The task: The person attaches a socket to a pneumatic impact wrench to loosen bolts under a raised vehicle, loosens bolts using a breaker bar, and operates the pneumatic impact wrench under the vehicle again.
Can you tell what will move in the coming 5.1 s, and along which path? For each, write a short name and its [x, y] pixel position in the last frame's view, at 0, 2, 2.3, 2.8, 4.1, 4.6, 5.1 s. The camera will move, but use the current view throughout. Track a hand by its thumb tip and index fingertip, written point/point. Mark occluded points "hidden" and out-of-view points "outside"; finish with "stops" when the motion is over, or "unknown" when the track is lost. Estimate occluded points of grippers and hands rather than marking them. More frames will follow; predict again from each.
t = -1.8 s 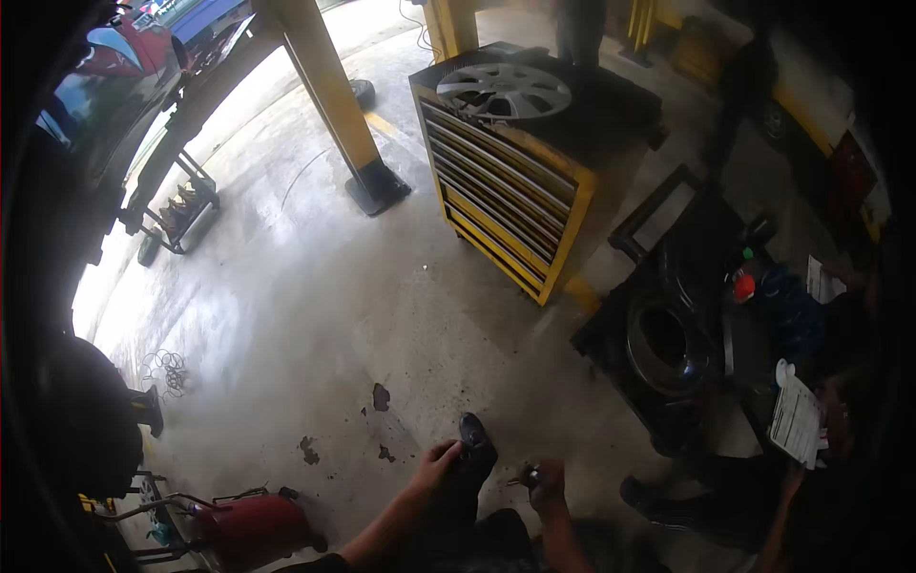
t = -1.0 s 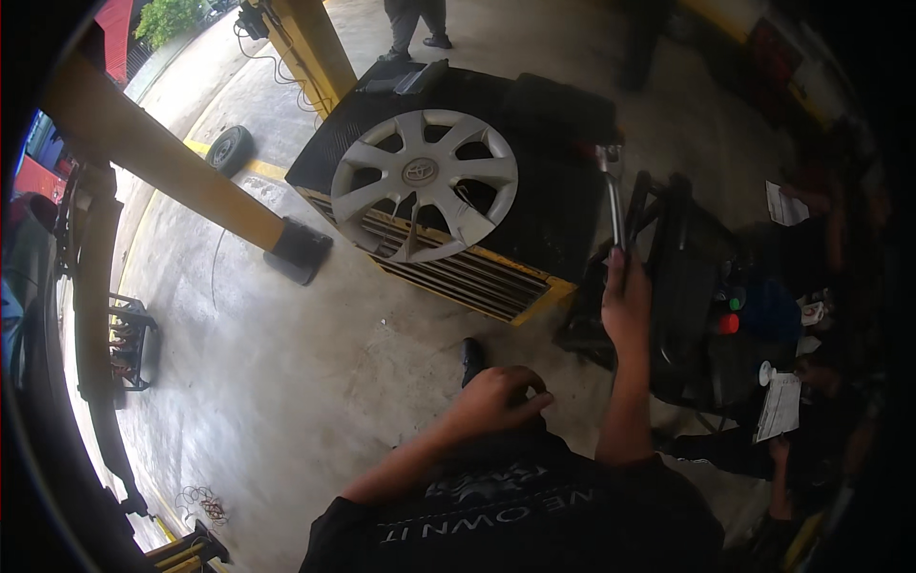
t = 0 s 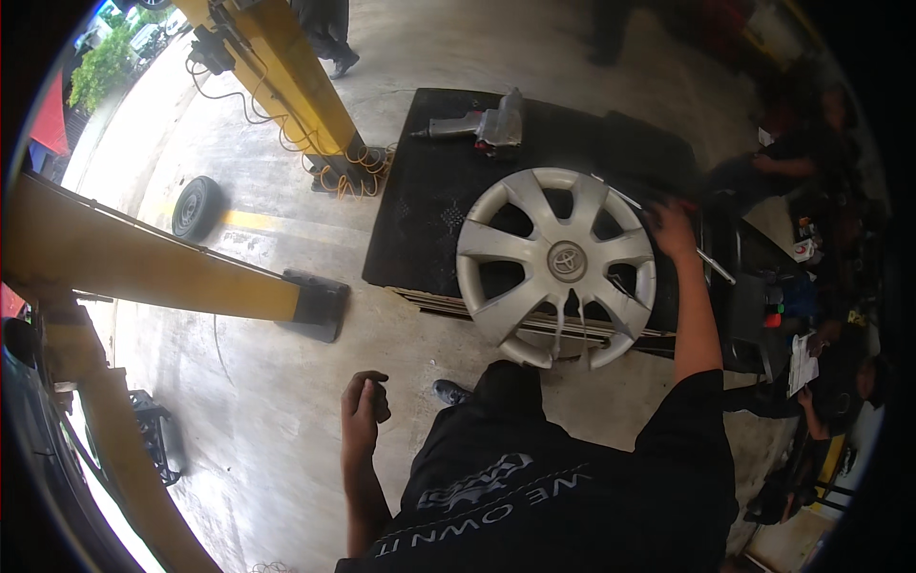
silver pneumatic impact wrench: [487, 125] [487, 125] [487, 125] [487, 125] [491, 116] [491, 114] [411, 105]
metal air blow gun: hidden [352, 146] [388, 190] [404, 191] [431, 211] stops
orange coiled air hose: [343, 166] [326, 98] [341, 116] [351, 109] [338, 86] [343, 83] [331, 74]
left hand: [373, 383]/[386, 380] [315, 175]/[324, 157] [340, 205]/[347, 188] [340, 212]/[356, 185] [327, 143]/[339, 123] [305, 130]/[316, 114] [316, 128]/[328, 111]
right hand: [648, 214]/[652, 200] [361, 133]/[364, 132] [397, 185]/[394, 182] [422, 186]/[421, 165] [462, 124]/[481, 149] [504, 129]/[495, 122] [436, 120]/[439, 107]

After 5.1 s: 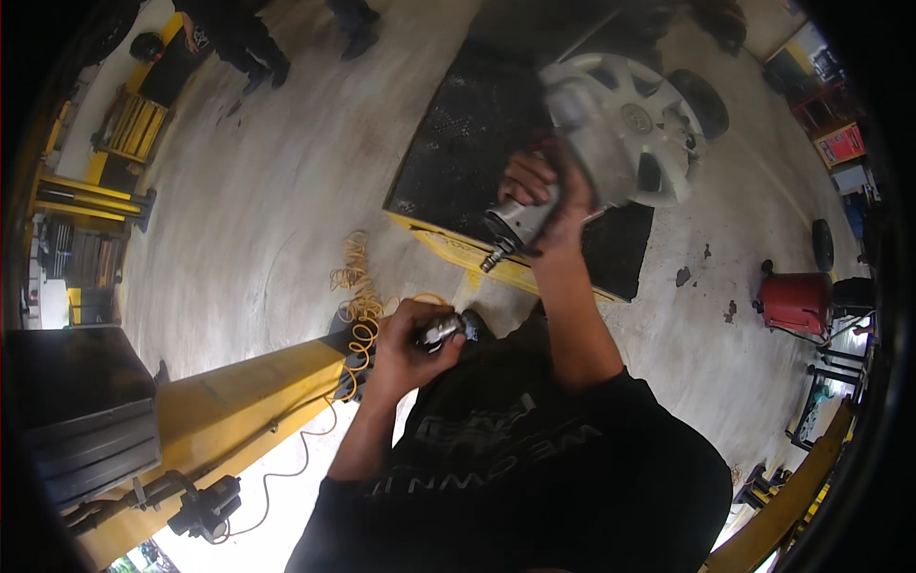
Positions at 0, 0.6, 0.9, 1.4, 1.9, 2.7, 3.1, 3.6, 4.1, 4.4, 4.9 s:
silver pneumatic impact wrench: [572, 158] [763, 281] [774, 295] [755, 294] [741, 306] hidden hidden hidden [811, 282] [790, 204] [782, 158]
orange coiled air hose: [361, 304] [405, 292] [420, 295] [433, 254] [533, 304] hidden hidden hidden [741, 270] [750, 267] [725, 179]
chrome socket: [534, 179] [534, 179] [534, 179] [534, 179] [524, 161] hidden hidden hidden hidden hidden hidden
left hand: [462, 333]/[442, 310] [560, 321]/[554, 285] [574, 323]/[569, 285] [528, 233]/[521, 198] [522, 167]/[518, 151] [154, 479]/[136, 483] [164, 436]/[153, 441] [276, 399]/[245, 359] [735, 258]/[727, 246] [792, 224]/[808, 219] [792, 180]/[803, 179]
right hand: [565, 148]/[547, 140] [746, 268]/[741, 253] [752, 278]/[745, 274] [728, 298]/[713, 264] [695, 314]/[667, 307] unknown

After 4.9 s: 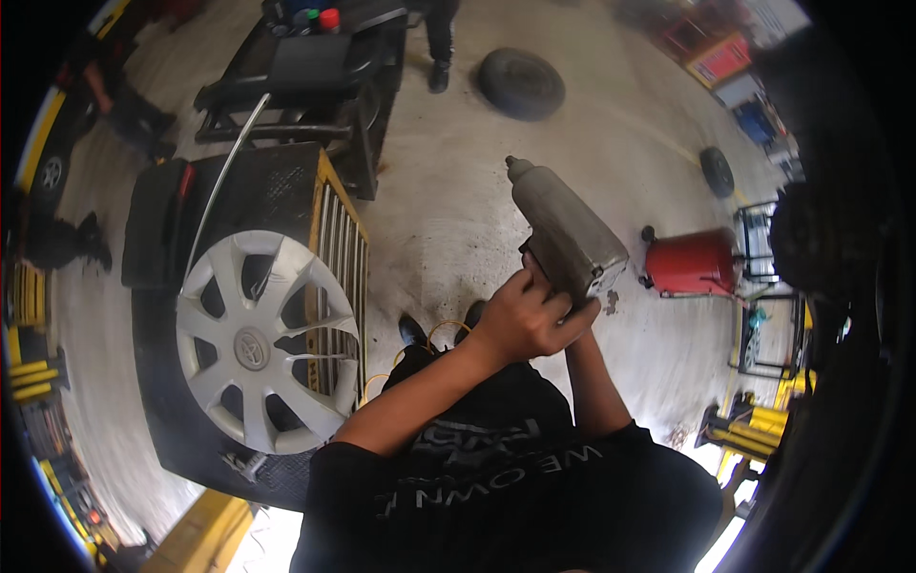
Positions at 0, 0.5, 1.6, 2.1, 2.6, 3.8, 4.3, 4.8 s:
silver pneumatic impact wrench: [567, 233] [521, 167] [435, 178] [504, 225] [597, 185] [635, 169] [672, 167] [675, 167]
orange coiled air hose: [429, 337] [387, 300] [433, 317] [478, 263] hidden [621, 170] [657, 163] [661, 165]
chrome socket: hidden [469, 246] [524, 211] [605, 137] [657, 111] [725, 149] [748, 159] [747, 152]
left hand: [567, 308]/[596, 299] [485, 240]/[468, 230] [484, 199]/[474, 236] [576, 149]/[578, 177] [644, 121]/[652, 143] [729, 160]/[714, 164] [748, 162]/[747, 169] [751, 158]/[750, 169]
right hand: [525, 271]/[528, 251] [497, 187]/[487, 186] [483, 189]/[458, 204] [520, 196]/[518, 217] [602, 159]/[608, 178] [643, 149]/[645, 162] [672, 149]/[677, 163] [673, 146]/[678, 159]

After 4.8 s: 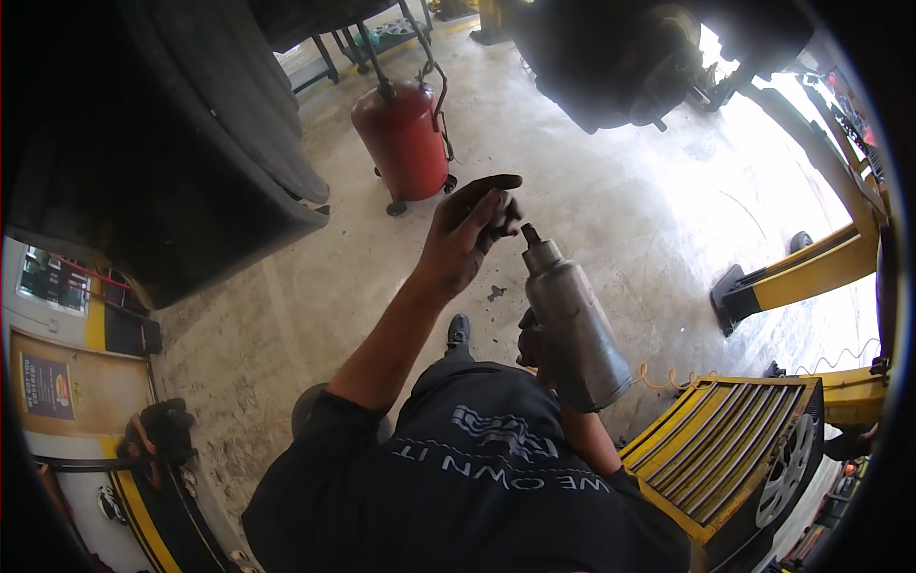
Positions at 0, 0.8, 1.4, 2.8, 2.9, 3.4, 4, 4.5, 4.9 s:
silver pneumatic impact wrench: [572, 327] [573, 330] [550, 327] [562, 326] [560, 326] [553, 332] [456, 226] [418, 109] [425, 88]
orange coiled air hose: [661, 380] [660, 366] [653, 355] [668, 368] [667, 369] [673, 376] [635, 317] [597, 307] [610, 260]
chrome socket: [504, 212] hidden hidden [508, 227] [508, 228] [503, 234] [470, 121] [484, 66] [498, 87]
left hand: [491, 190]/[513, 186] [515, 205]/[526, 220] [509, 196]/[521, 206] [493, 198]/[513, 196] [493, 200]/[514, 198] [502, 215]/[509, 207] [419, 313]/[412, 223] [360, 122]/[389, 106] [374, 75]/[403, 61]
right hand: [526, 339]/[526, 315] [523, 336]/[520, 319] [515, 322]/[518, 302] [545, 328]/[525, 315] [537, 335]/[524, 318] [529, 343]/[546, 309] [475, 242]/[486, 209] [430, 169]/[453, 127] [430, 131]/[448, 101]

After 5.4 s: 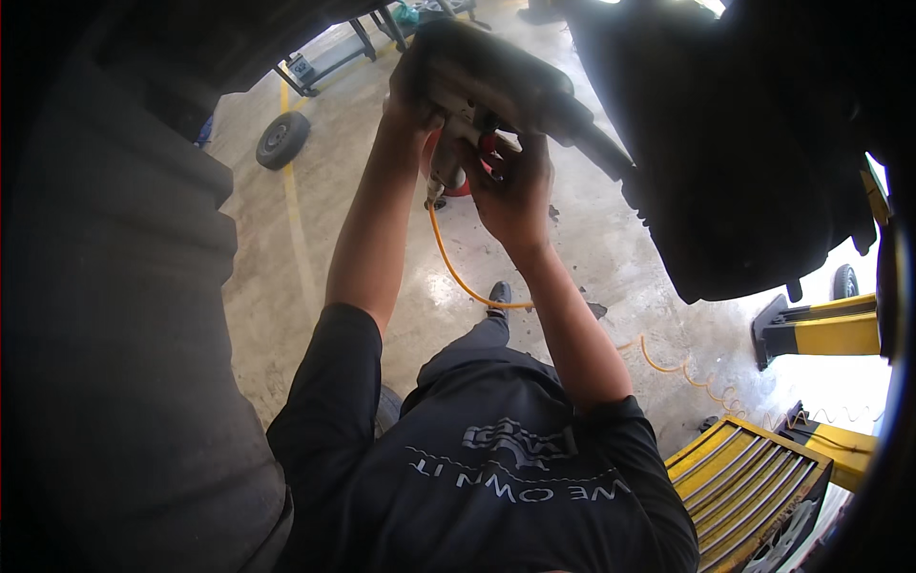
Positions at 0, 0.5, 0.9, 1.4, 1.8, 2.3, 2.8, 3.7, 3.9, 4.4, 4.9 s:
silver pneumatic impact wrench: [484, 89] [519, 74] [528, 79] [515, 85] [519, 85] [526, 87] [522, 87] [521, 81] stops
orange coiled air hose: [651, 358] [663, 380] [662, 347] [638, 353] [626, 350] [625, 343] [634, 357] [596, 349] [602, 355] stops
chrome socket: [604, 152] [621, 163] [615, 176] [611, 173] [613, 163] [613, 169] [617, 187] [612, 178] [611, 171] stops
left hand: [417, 48]/[454, 30] [458, 16]/[497, 22] [458, 32]/[519, 23] [451, 30]/[488, 34] [468, 19]/[493, 34] [481, 21]/[502, 38] [491, 41]/[513, 38] [486, 30]/[517, 37] [473, 19]/[513, 31] [482, 13]/[527, 34] [459, 13]/[503, 25]
right hand: [467, 146]/[501, 110] [490, 132]/[521, 109] [500, 136]/[498, 121] [605, 199]/[615, 164] [608, 174]/[613, 171] [608, 174]/[620, 170] [523, 138]/[476, 121] [509, 138]/[482, 106] [512, 131]/[478, 102] [513, 134]/[480, 103] [511, 132]/[472, 101]

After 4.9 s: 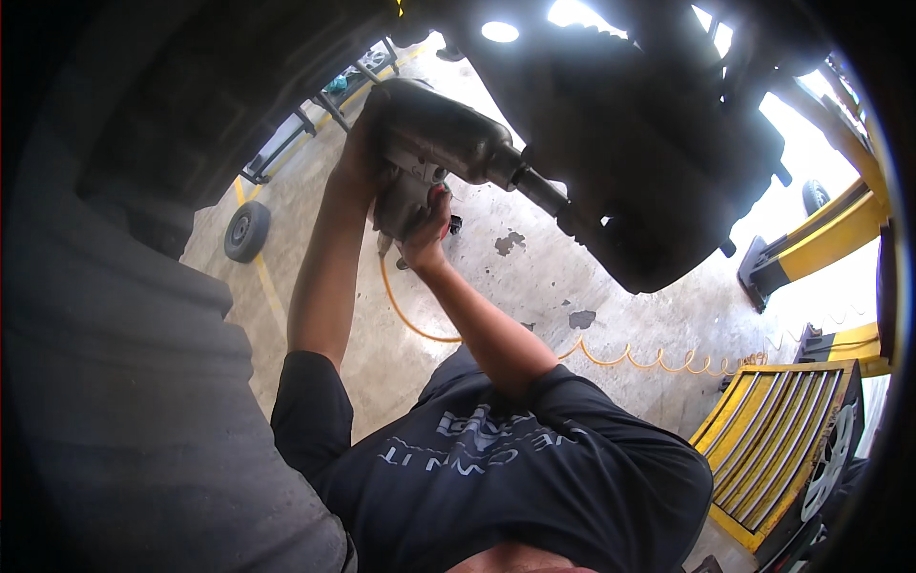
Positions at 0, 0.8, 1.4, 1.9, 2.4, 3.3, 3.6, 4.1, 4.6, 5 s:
silver pneumatic impact wrench: [441, 136] [438, 139] [441, 140] [443, 143] [463, 140] [516, 361] [570, 391] [630, 384] [626, 392] [624, 399]
orange coiled air hose: [590, 354] [588, 358] [586, 354] [590, 351] [589, 351] [674, 400] [665, 390] [700, 410] [690, 392] [694, 399]
chrome socket: [542, 192] [546, 190] [543, 195] [540, 200] [531, 236] [513, 293] [535, 314] [514, 293] [545, 328] [575, 322]
left hand: [376, 93]/[417, 92] [373, 95]/[414, 91] [370, 94]/[413, 91] [375, 94]/[419, 92] [424, 106]/[432, 82] [517, 344]/[536, 347] [542, 291]/[571, 300] [509, 283]/[518, 294] [547, 312]/[565, 307] [565, 297]/[584, 315]
right hand: [449, 188]/[409, 168] [452, 188]/[408, 170] [437, 189]/[400, 174] [449, 189]/[399, 173] [470, 187]/[417, 167] [542, 402]/[550, 342] [567, 412]/[573, 376] [598, 399]/[604, 386] [596, 401]/[602, 384] [585, 418]/[592, 391]

